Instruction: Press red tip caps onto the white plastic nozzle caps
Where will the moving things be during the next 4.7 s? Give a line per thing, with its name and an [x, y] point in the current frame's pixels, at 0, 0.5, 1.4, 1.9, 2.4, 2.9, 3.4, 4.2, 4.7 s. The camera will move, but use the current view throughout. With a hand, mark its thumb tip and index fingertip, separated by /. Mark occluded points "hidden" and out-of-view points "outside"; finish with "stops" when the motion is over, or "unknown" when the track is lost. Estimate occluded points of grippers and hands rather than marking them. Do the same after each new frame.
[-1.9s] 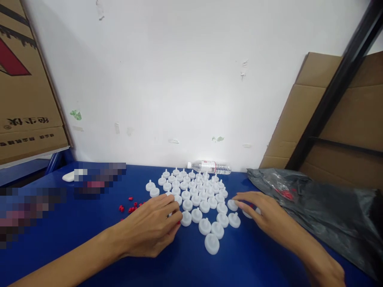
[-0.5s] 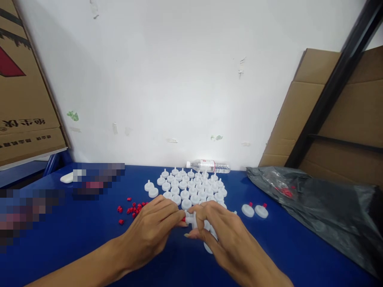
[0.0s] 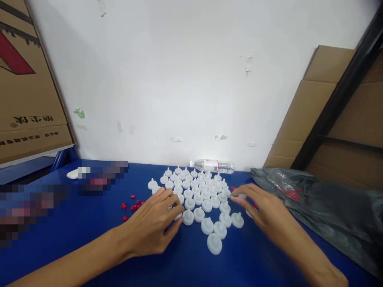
white plastic nozzle cap: [238, 220] [238, 220] [240, 210] [231, 200] [227, 204] [226, 202] [204, 215] [199, 219] [239, 204]
small red tip cap: [233, 189] [236, 191] [243, 196] stops
small red tip cap: hidden hidden hidden hidden hidden hidden [194, 213] [187, 218] [231, 203]
left hand: [181, 218]/[184, 219] [175, 226]/[168, 227] [169, 232]/[165, 230] [172, 227]/[167, 230] [168, 233]/[163, 231] [176, 225]/[170, 228] [187, 216]/[196, 213] [183, 220]/[185, 233] [170, 230]/[163, 233]
right hand: [235, 198]/[230, 199] [243, 199]/[237, 196] [239, 213]/[238, 207] [229, 205]/[226, 194] [226, 208]/[222, 196] [224, 210]/[219, 194] [203, 226]/[197, 206] [200, 231]/[192, 209] [231, 206]/[230, 203]

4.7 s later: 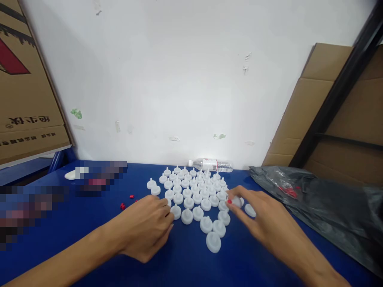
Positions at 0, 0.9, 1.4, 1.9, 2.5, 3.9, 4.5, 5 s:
white plastic nozzle cap: [237, 203] [243, 221] stops
white plastic nozzle cap: [223, 206] [223, 206] [223, 206] [209, 215] [195, 219] [237, 207] stops
white plastic nozzle cap: [224, 218] [224, 218] [224, 218] [224, 218] [224, 218] [224, 218] [226, 213] [203, 214]
small red tip cap: [230, 202] hidden hidden hidden [245, 215] stops
small red tip cap: hidden hidden hidden [188, 211] [186, 219] [231, 197] hidden hidden
left hand: [169, 229]/[162, 233] [180, 217]/[183, 215] [178, 210]/[187, 207] [180, 214]/[189, 211] [179, 218]/[185, 226] [170, 218]/[166, 219] [177, 214]/[187, 213] [178, 212]/[191, 209]
right hand: [230, 204]/[228, 201] [232, 211]/[223, 198] [230, 211]/[219, 203] [207, 226]/[199, 213] [208, 234]/[196, 236] [236, 202]/[229, 198] [226, 218]/[223, 210] [204, 224]/[197, 207]

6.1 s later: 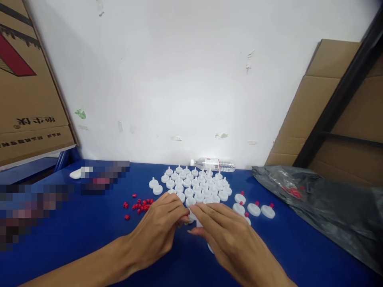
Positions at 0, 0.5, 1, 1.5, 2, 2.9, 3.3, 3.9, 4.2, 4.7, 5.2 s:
white plastic nozzle cap: [196, 218] [200, 216] [194, 217] [199, 213] [195, 229] [230, 206] [229, 214] hidden hidden hidden hidden
white plastic nozzle cap: [220, 229] [220, 229] [220, 229] [220, 229] [220, 229] [220, 229] [220, 229] [220, 228] [222, 205] [205, 213] [203, 216]
small red tip cap: [190, 216] [190, 219] [192, 222] [194, 226] [197, 247] [230, 198] hidden hidden hidden hidden hidden
left hand: [181, 214]/[183, 228] [190, 222]/[191, 223] [176, 216]/[180, 232] [200, 232]/[185, 227] [201, 259]/[205, 215] [178, 203]/[178, 207] [171, 205]/[167, 212] [169, 208]/[165, 215] [176, 204]/[176, 206] [190, 208]/[196, 207] [186, 213]/[188, 222]
right hand: [197, 228]/[187, 210] [209, 225]/[191, 204] [199, 226]/[187, 209] [203, 242]/[193, 197] [185, 278]/[176, 209] [226, 200]/[227, 200] [226, 204]/[221, 198] [224, 234]/[215, 222] [222, 210]/[219, 199] [205, 224]/[199, 203] [202, 227]/[195, 206]

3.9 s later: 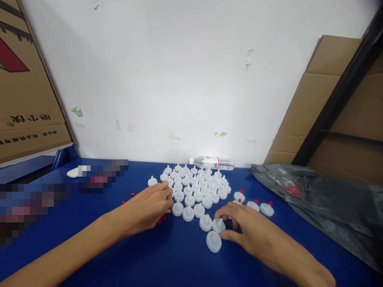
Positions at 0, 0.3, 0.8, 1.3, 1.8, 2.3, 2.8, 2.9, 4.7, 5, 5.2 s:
white plastic nozzle cap: [219, 226] [222, 203] [204, 211] [202, 214] [198, 219] [226, 210] [228, 224] stops
white plastic nozzle cap: [214, 242] [214, 242] [214, 242] [214, 242] [214, 242] [214, 242] [214, 242] [213, 243] hidden [226, 244] [265, 220]
small red tip cap: hidden hidden [192, 207] [190, 212] [186, 215] [228, 202] hidden hidden [253, 210] stops
small red tip cap: hidden hidden hidden hidden hidden hidden hidden hidden hidden [220, 240] [268, 214]
left hand: [168, 206]/[164, 214] [175, 202]/[175, 204] [189, 206]/[195, 205] [185, 212]/[187, 221] [181, 216]/[183, 230] [174, 210]/[174, 217] [149, 229]/[154, 223] [149, 228]/[154, 225] unknown
right hand: [224, 231]/[214, 220] [221, 208]/[219, 197] [205, 222]/[198, 201] [201, 226]/[194, 205] [196, 231]/[189, 208] [220, 216]/[219, 204] [225, 246]/[216, 227] [218, 261]/[210, 243] unknown

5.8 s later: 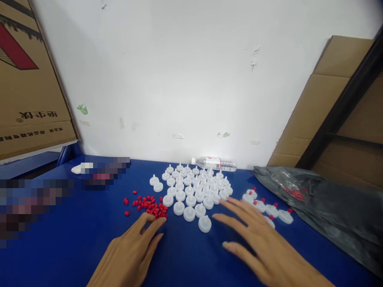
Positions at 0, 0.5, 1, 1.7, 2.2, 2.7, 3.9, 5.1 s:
white plastic nozzle cap: [205, 224] [202, 249] [189, 249] [189, 262] [192, 267] [194, 255] [239, 225] [239, 225]
small red tip cap: hidden hidden hidden hidden hidden [181, 249] [241, 218] [241, 218]
left hand: [152, 230]/[164, 220] [151, 228]/[165, 217] [164, 245]/[174, 242] [163, 262]/[180, 251] unknown
right hand: [232, 236]/[222, 210] [207, 281]/[203, 252] unknown

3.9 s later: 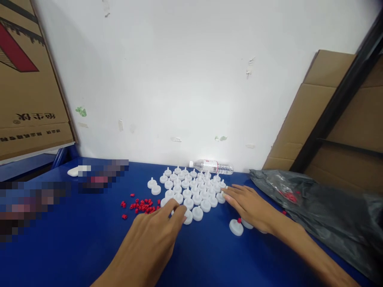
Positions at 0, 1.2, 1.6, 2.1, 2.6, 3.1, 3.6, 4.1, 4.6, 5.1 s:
white plastic nozzle cap: hidden [207, 205] [232, 172] [232, 190] [232, 190] [232, 190] [232, 190] [232, 190] [232, 190] hidden
white plastic nozzle cap: hidden hidden hidden hidden [227, 177] [208, 191] [202, 200] [196, 208] hidden hidden
small red tip cap: hidden hidden [227, 166] hidden hidden hidden [235, 185] [235, 185] hidden hidden
small red tip cap: hidden hidden hidden hidden hidden [180, 178] [192, 197] [210, 183] [224, 172] hidden
left hand: [168, 217]/[178, 222] [195, 203]/[189, 219] [165, 168]/[164, 172] [169, 202]/[168, 204] [164, 213]/[165, 217] [182, 179]/[184, 181] [193, 196]/[193, 196] [192, 201]/[189, 214] [180, 194]/[171, 203] [178, 201]/[168, 210]
right hand: [226, 197]/[220, 192] [214, 211]/[204, 215] [228, 172]/[224, 173] [229, 179]/[223, 178] [225, 178]/[222, 176] [209, 199]/[204, 184] [202, 209]/[197, 196] [196, 220]/[193, 217] [227, 177]/[223, 181] [226, 186]/[232, 198]

